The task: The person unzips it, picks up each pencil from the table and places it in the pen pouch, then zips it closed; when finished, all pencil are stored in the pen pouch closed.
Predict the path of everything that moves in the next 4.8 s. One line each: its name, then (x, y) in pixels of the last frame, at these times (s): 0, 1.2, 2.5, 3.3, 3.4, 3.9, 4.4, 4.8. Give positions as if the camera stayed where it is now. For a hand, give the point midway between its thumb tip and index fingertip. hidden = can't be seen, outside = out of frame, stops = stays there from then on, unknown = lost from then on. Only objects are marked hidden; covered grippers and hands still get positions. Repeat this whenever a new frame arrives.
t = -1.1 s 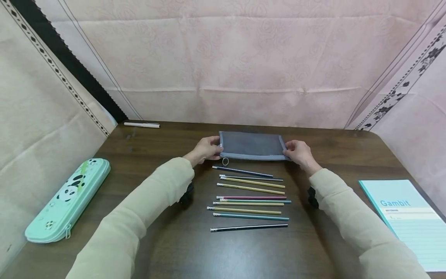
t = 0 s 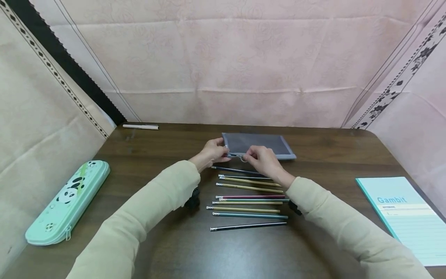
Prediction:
gray mesh pen pouch: (259, 144) (248, 145) (257, 146) (255, 147) (256, 146) (256, 144) (273, 147) (284, 154)
left hand: (225, 144) (213, 143) (223, 144) (249, 154) (251, 154) (256, 156) (248, 157) (235, 165)
right hand: (244, 159) (294, 159) (283, 150) (285, 146) (277, 147) (267, 151) (279, 144) (286, 148)

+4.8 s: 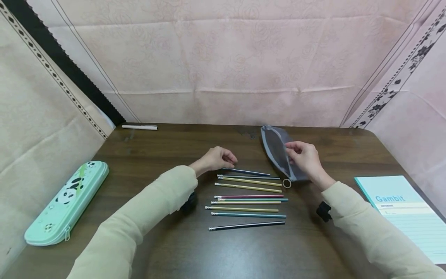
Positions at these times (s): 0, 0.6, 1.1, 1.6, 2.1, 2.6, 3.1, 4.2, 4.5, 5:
dark blue pencil: (241, 171) (241, 157) (271, 158) (278, 156) hidden hidden hidden hidden hidden hidden
black pencil: (249, 177) (249, 177) (249, 177) (249, 177) (249, 177) (249, 176) (242, 164) (276, 156) hidden hidden
left hand: (234, 165) (233, 163) (270, 160) (276, 157) (256, 161) (241, 175) (238, 166) (276, 157) (272, 155) (248, 173)

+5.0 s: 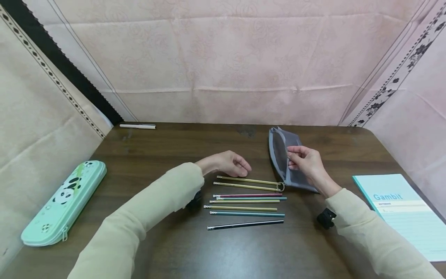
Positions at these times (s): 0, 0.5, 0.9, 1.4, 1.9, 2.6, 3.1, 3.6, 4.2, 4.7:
yellow pencil: (249, 180) (248, 181) (243, 170) (267, 157) (274, 155) hidden hidden hidden hidden hidden
yellow pencil: (247, 187) (247, 187) (247, 187) (247, 187) (247, 187) (247, 187) (247, 187) (246, 186) (244, 169) (270, 156)
left hand: (247, 173) (238, 180) (237, 172) (266, 158) (275, 157) (271, 161) (241, 183) (237, 186) (240, 172) (270, 156)

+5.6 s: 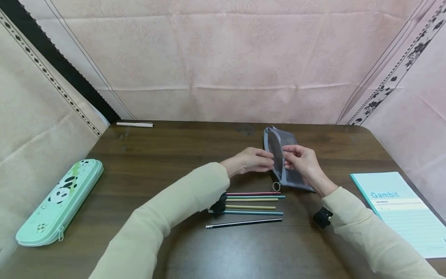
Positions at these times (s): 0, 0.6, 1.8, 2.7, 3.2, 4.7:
red pencil: (246, 194) (246, 194) (235, 177) (274, 159) (275, 155) hidden
left hand: (271, 160) (249, 191) (234, 178) (273, 153) (274, 154) (242, 196)

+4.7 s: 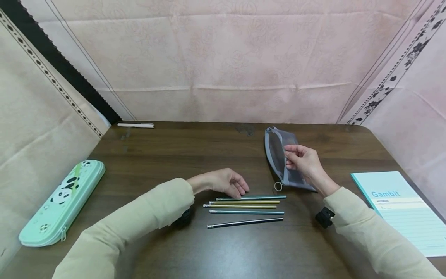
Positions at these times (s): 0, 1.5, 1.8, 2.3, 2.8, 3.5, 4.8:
teal pencil: (251, 198) (262, 157) (272, 156) (277, 153) hidden hidden hidden
yellow pencil: (245, 202) (245, 202) (245, 202) (245, 202) (245, 202) (245, 202) (240, 173)
left hand: (242, 196) (260, 158) (271, 155) (277, 156) (261, 177) (240, 198) (238, 175)

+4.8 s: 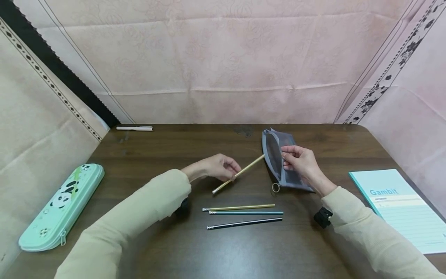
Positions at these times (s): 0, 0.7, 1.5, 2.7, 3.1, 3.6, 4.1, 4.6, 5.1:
yellow pencil: (238, 174) (273, 158) hidden hidden hidden hidden hidden hidden hidden
yellow pencil: (239, 208) (239, 208) (239, 208) (239, 205) (240, 185) (265, 164) (273, 159) (275, 157) hidden
left hand: (236, 176) (272, 157) (262, 179) (238, 205) (241, 184) (266, 159) (273, 155) (273, 153) (272, 160)

